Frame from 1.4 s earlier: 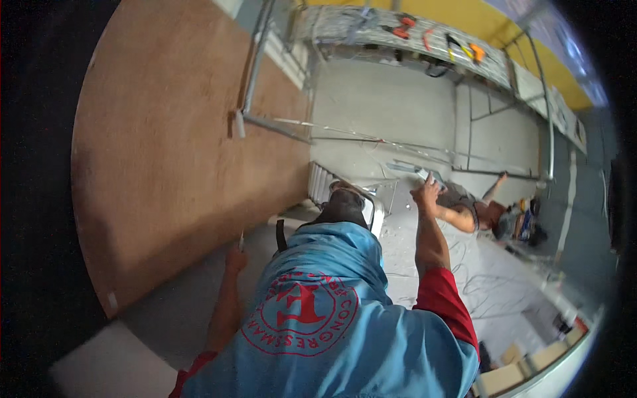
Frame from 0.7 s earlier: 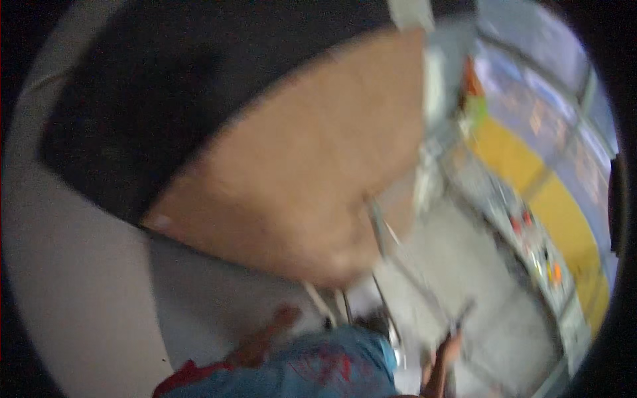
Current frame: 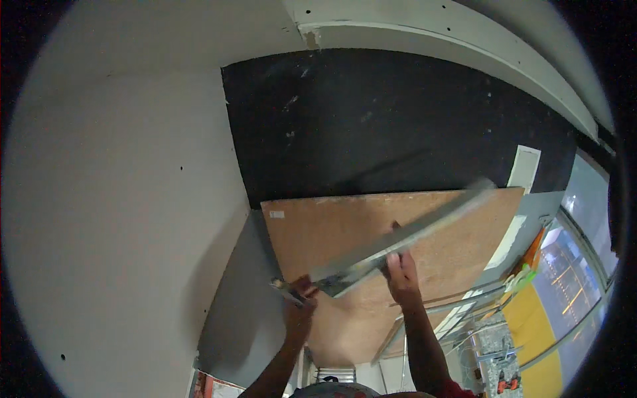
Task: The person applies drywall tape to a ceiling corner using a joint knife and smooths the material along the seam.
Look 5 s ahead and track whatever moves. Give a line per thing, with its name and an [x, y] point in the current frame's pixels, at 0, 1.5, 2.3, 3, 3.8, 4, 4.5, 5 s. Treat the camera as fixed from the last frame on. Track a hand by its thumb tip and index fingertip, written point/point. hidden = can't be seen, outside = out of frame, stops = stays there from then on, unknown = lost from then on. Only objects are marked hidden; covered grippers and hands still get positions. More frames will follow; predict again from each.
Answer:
long metal tool with triangular handle: [396, 242] [450, 41] [428, 9] outside outside outside outside outside
utility knife with dark handle: [289, 293] [380, 52] [401, 41] [386, 38] [388, 41] [386, 38] [391, 46] [379, 37]
left hand: [311, 292]/[306, 279] [344, 20]/[374, 16] [337, 10]/[365, 3] [322, 3]/[350, 0] [315, 8]/[344, 3] [315, 7]/[344, 1] [319, 6]/[351, 1] [309, 14]/[334, 7]

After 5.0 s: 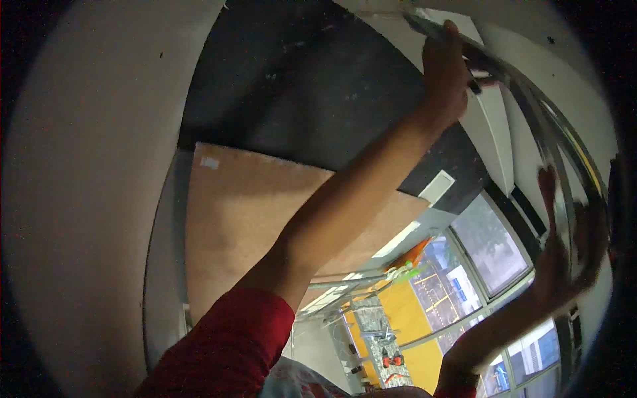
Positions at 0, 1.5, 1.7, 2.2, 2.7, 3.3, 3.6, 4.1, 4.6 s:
long metal tool with triangular handle: [515, 77] [525, 93] [539, 111] [530, 92] [521, 91] [511, 91] [513, 89] [496, 68] [515, 97]
utility knife with dark handle: [471, 82] [480, 97] [495, 111] [485, 96] [473, 93] [464, 92] [466, 92] [454, 71] [466, 99]
left hand: [443, 19]/[457, 32] [464, 31]/[478, 46] [482, 43]/[491, 55] [464, 26]/[477, 41] [455, 27]/[472, 42] [450, 31]/[466, 43] [446, 24]/[461, 37] [431, 24]/[448, 37] [455, 38]/[473, 53]
right hand: [568, 217]/[592, 199] [573, 245]/[594, 232] [574, 267]/[596, 248] [577, 238]/[601, 221] [566, 237]/[594, 223] [559, 238]/[577, 228] [555, 243]/[583, 228] [554, 203]/[585, 190] [556, 244]/[579, 236]

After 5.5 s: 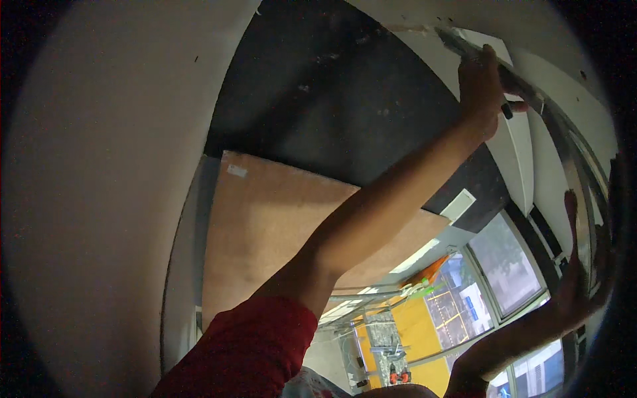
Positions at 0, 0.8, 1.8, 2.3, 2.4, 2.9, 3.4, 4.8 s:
long metal tool with triangular handle: [546, 105] [530, 96] [537, 105] [530, 97] [532, 102] [525, 94] [524, 95] [523, 160]
utility knife with dark handle: [504, 105] [488, 95] [495, 105] [490, 100] [490, 104] [482, 91] [479, 95] hidden
left hand: [486, 46]/[501, 62] [476, 44]/[488, 53] [479, 47]/[489, 59] [475, 44]/[483, 51] [480, 47]/[489, 54] [467, 48]/[475, 54] [470, 42]/[481, 48] [411, 33]/[400, 28]

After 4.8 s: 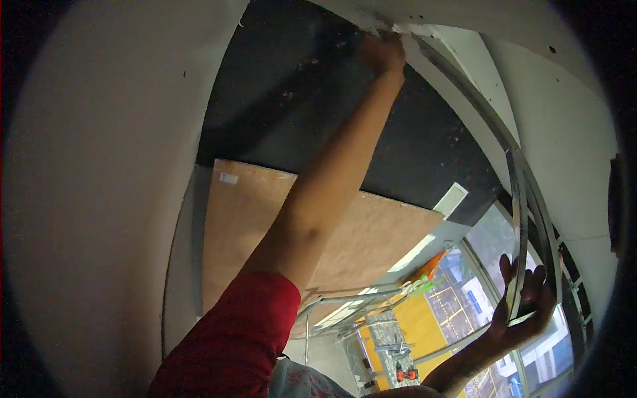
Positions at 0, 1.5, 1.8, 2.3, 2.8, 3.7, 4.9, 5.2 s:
long metal tool with triangular handle: [511, 147] [507, 72] [510, 82] [444, 89] [512, 98] [497, 77] [503, 84] [502, 85]
utility knife with dark handle: hidden [473, 91] [473, 89] [415, 106] [473, 115] [457, 90] stops
left hand: [394, 33]/[383, 29] [465, 36]/[472, 49] [468, 41]/[474, 53] [408, 54]/[417, 70] [466, 52]/[475, 73] [455, 41]/[462, 52] stops
right hand: [544, 286]/[545, 260] [578, 189]/[597, 169] [572, 178]/[589, 156] [511, 132]/[512, 126] [584, 244]/[586, 210] [560, 185]/[581, 169] [557, 188]/[584, 177] [584, 186]/[576, 168]

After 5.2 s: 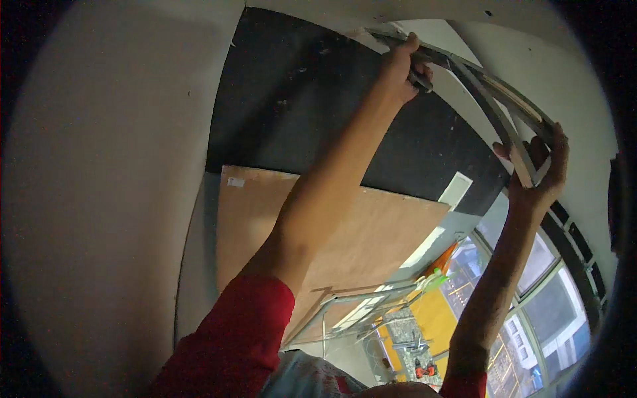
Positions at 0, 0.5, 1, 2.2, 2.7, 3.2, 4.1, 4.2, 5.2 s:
long metal tool with triangular handle: [455, 63] [397, 80] [443, 90] [436, 69] [437, 72] [431, 66] [432, 73] [433, 74] [417, 58]
utility knife with dark handle: [418, 79] [367, 98] [415, 105] [416, 90] [417, 90] [415, 86] [414, 93] [415, 93] [407, 81]
left hand: [413, 34]/[420, 45] [348, 54]/[366, 63] [410, 54]/[418, 68] [401, 43]/[413, 52] [402, 45]/[408, 52] [398, 40]/[407, 47] [398, 43]/[410, 60] [396, 43]/[408, 59] [388, 40]/[401, 51]
right hand: [554, 138]/[544, 123] [447, 95]/[454, 96] [512, 192]/[517, 175] [516, 146]/[521, 133] [524, 134]/[511, 123] [519, 122]/[500, 102] [516, 156]/[516, 132] [516, 151]/[514, 129] [494, 132]/[505, 110]

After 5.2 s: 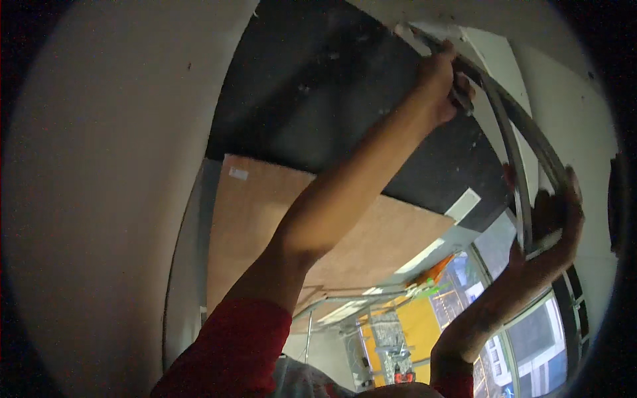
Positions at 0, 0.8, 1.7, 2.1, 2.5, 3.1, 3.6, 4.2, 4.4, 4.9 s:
long metal tool with triangular handle: [486, 80] [484, 83] [449, 70] [487, 99] [494, 85] [503, 81] [496, 81] [497, 87] [496, 86] [486, 84]
utility knife with dark handle: [460, 99] [458, 102] [431, 81] [460, 116] [466, 104] [470, 102] [462, 98] [463, 106] [465, 106] [454, 100]
left hand: [449, 46]/[460, 63] [444, 44]/[459, 60] [413, 31]/[430, 45] [452, 57]/[462, 74] [454, 49]/[464, 64] [461, 43]/[472, 62] [453, 44]/[463, 60] [455, 50]/[466, 66] [456, 49]/[467, 65] [447, 45]/[457, 64]
right hand: [552, 194]/[565, 172] [566, 193]/[558, 169] [521, 131]/[519, 115] [554, 218]/[552, 191] [558, 199]/[574, 176] [569, 202]/[590, 179] [574, 199]/[583, 176] [557, 197]/[572, 180] [555, 206]/[576, 183] [555, 187]/[567, 163]

